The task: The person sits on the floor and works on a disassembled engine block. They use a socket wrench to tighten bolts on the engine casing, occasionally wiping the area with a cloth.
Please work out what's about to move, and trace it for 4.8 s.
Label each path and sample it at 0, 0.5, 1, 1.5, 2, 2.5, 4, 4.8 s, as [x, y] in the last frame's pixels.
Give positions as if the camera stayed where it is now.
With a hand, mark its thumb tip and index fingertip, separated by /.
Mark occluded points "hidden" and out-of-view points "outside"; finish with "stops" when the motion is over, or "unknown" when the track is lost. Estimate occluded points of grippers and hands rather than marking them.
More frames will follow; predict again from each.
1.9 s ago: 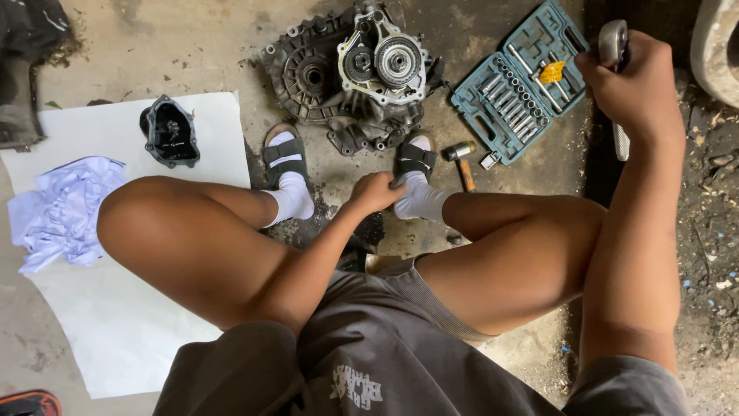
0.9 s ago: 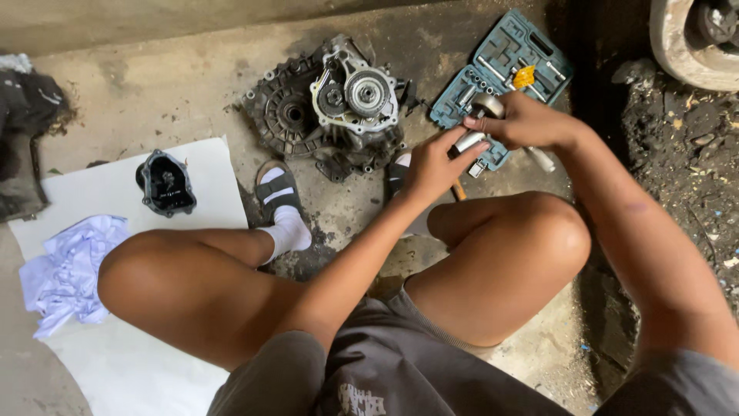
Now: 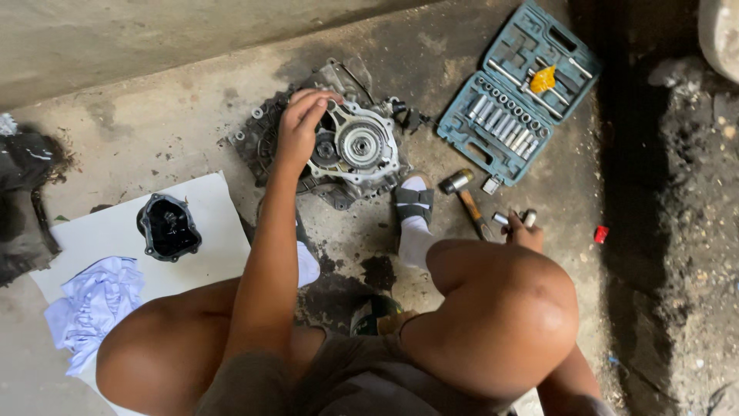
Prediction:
chrome ratchet wrench: [521, 233] [524, 179] [526, 172] [524, 146] [505, 77] [481, 78] [518, 113] [523, 121]
chrome deep socket: [502, 220] [515, 139] [511, 133] hidden hidden hidden hidden hidden
left hand: [324, 100]/[336, 99] [330, 33]/[348, 43] [321, 32]/[335, 29] [338, 31]/[337, 29] [342, 19]/[339, 15] [335, 31]/[333, 28] [327, 57]/[327, 58] [324, 68]/[328, 68]
right hand: [509, 208]/[506, 225] [525, 149]/[520, 157] [527, 144]/[523, 147] [512, 127]/[511, 126] [492, 71]/[505, 66] [467, 69]/[482, 61] [506, 105]/[519, 87] [518, 112]/[530, 98]

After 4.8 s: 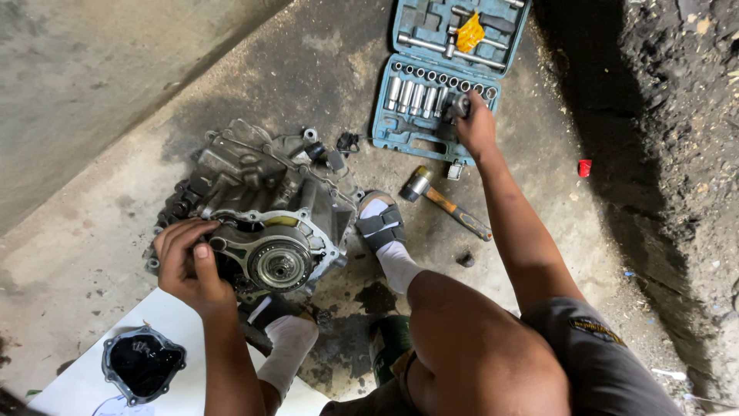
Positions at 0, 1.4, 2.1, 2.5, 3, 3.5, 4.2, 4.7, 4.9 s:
chrome ratchet wrench: [462, 114] [502, 152] [470, 112] [469, 126] [485, 132] [491, 131] [530, 138] stops
chrome deep socket: hidden [456, 168] [463, 118] [465, 122] [465, 122] [465, 122] hidden hidden hidden
chrome deep socket: hidden hidden hidden hidden [475, 127] [466, 126] [486, 141] [478, 136] [478, 138]
left hand: [206, 242]/[213, 226] [390, 186]/[393, 167] [238, 245]/[231, 229] [238, 252]/[237, 234] [232, 254]/[233, 237] stops
right hand: [453, 106]/[460, 87] [463, 139]/[461, 115] [467, 104]/[469, 95] [461, 117]/[460, 106] [471, 119]/[471, 106] [469, 115]/[481, 107] [498, 117]/[504, 117] [490, 103]/[506, 122] [493, 105]/[506, 124]

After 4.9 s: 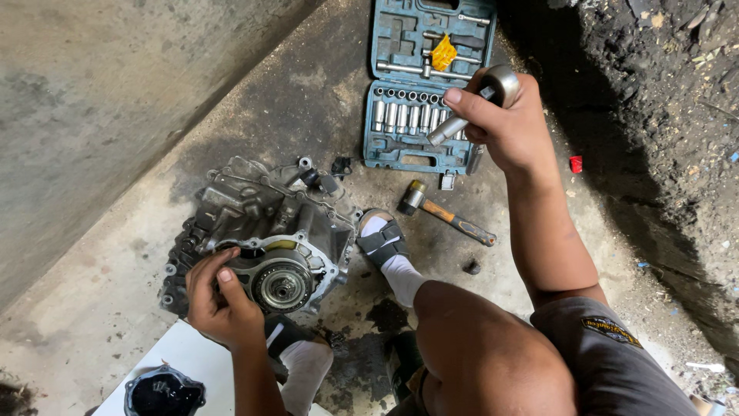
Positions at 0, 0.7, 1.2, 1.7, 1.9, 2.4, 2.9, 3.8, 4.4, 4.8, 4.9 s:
chrome ratchet wrench: [488, 120] [490, 163] [628, 356] outside outside hidden hidden outside outside outside outside
chrome deep socket: [446, 129] [432, 167] [528, 340] outside hidden hidden hidden outside outside outside outside
left hand: [225, 265]/[228, 250] [239, 277]/[240, 264] [282, 332]/[264, 307] outside outside outside outside outside outside outside outside
right hand: [453, 95]/[469, 111] [451, 156]/[462, 141] [557, 338]/[569, 318] outside outside [309, 375]/[307, 367] [266, 328]/[266, 320] outside outside outside outside

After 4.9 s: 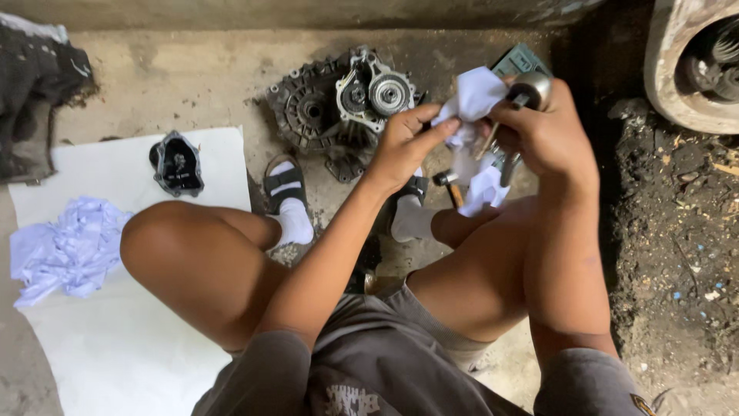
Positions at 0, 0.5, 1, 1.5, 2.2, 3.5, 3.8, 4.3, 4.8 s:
chrome ratchet wrench: [517, 127] [426, 174] [473, 181] [507, 173] [547, 165] [402, 231] [428, 181] [433, 169] [430, 170]
chrome deep socket: [486, 141] [465, 154] [449, 165] hidden hidden hidden hidden hidden [399, 166]
pale lavender cloth strip: [475, 102] [410, 128] [417, 174] [367, 201] [438, 158] [322, 200] [190, 130] [160, 234] hidden
left hand: [452, 127]/[464, 126] [389, 117]/[412, 132] [408, 151]/[397, 181] [366, 163]/[371, 168] [422, 137]/[424, 126] [303, 206]/[304, 192] [178, 101]/[174, 115] [145, 216]/[151, 234] [89, 159]/[103, 148]
right hand: [487, 107]/[479, 96] [412, 147]/[416, 140] [476, 191]/[452, 164] [451, 191]/[453, 186] [531, 168]/[529, 163] [396, 233]/[364, 191] [408, 180]/[392, 162] [419, 175]/[410, 162] [412, 142]/[403, 142]

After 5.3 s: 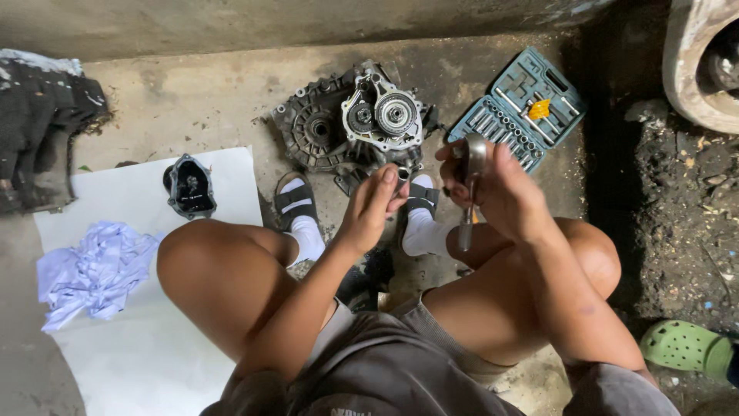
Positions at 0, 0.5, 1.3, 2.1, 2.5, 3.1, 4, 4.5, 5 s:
chrome ratchet wrench: [470, 191] [450, 211] [445, 221] [444, 253] [415, 210] [424, 213] [418, 274] [439, 229] [469, 145]
chrome deep socket: [401, 179] [390, 171] [411, 193] hidden hidden hidden hidden hidden hidden
left hand: [391, 171]/[404, 188] [372, 139]/[375, 154] [382, 140]/[376, 171] [410, 190]/[409, 218] [382, 188]/[384, 210] [387, 169]/[386, 191] [392, 223]/[396, 236] [411, 199]/[417, 212] [416, 109]/[421, 131]
right hand: [487, 151]/[442, 158] [434, 205]/[430, 200] [442, 213]/[431, 218] [416, 196]/[412, 224] [419, 225]/[425, 214] [430, 242]/[436, 229] [398, 252]/[398, 256] [422, 225]/[428, 231] [598, 106]/[589, 105]

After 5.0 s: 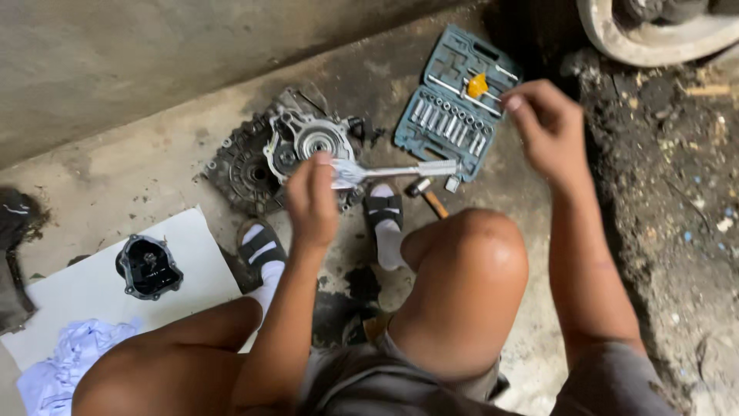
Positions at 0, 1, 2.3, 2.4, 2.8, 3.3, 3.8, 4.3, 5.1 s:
chrome ratchet wrench: [390, 172] [513, 123] [567, 123] [585, 131] [579, 325] [413, 359] [448, 358] [450, 310] [413, 294]
chrome deep socket: hidden hidden hidden hidden [355, 229] [275, 322] [322, 329] [336, 312] hidden
chrome extension bar: [485, 94] [485, 90] [552, 95] [541, 102] [530, 312] [353, 351] [407, 333] [358, 316] [358, 280]
left hand: [322, 154]/[340, 169] [396, 226]/[396, 230] [379, 204]/[383, 228] [371, 179]/[372, 206] [295, 164]/[297, 212] [210, 304]/[292, 297] [274, 317]/[341, 300] [331, 311]/[337, 274] [344, 250]/[337, 242]
right hand: [509, 96]/[503, 95] [492, 107]/[497, 95] [560, 94]/[559, 94] [596, 93]/[590, 96] [536, 292]/[524, 265] [376, 367]/[344, 339] [396, 329]/[388, 316] [402, 363]/[365, 310] [355, 312]/[379, 311]

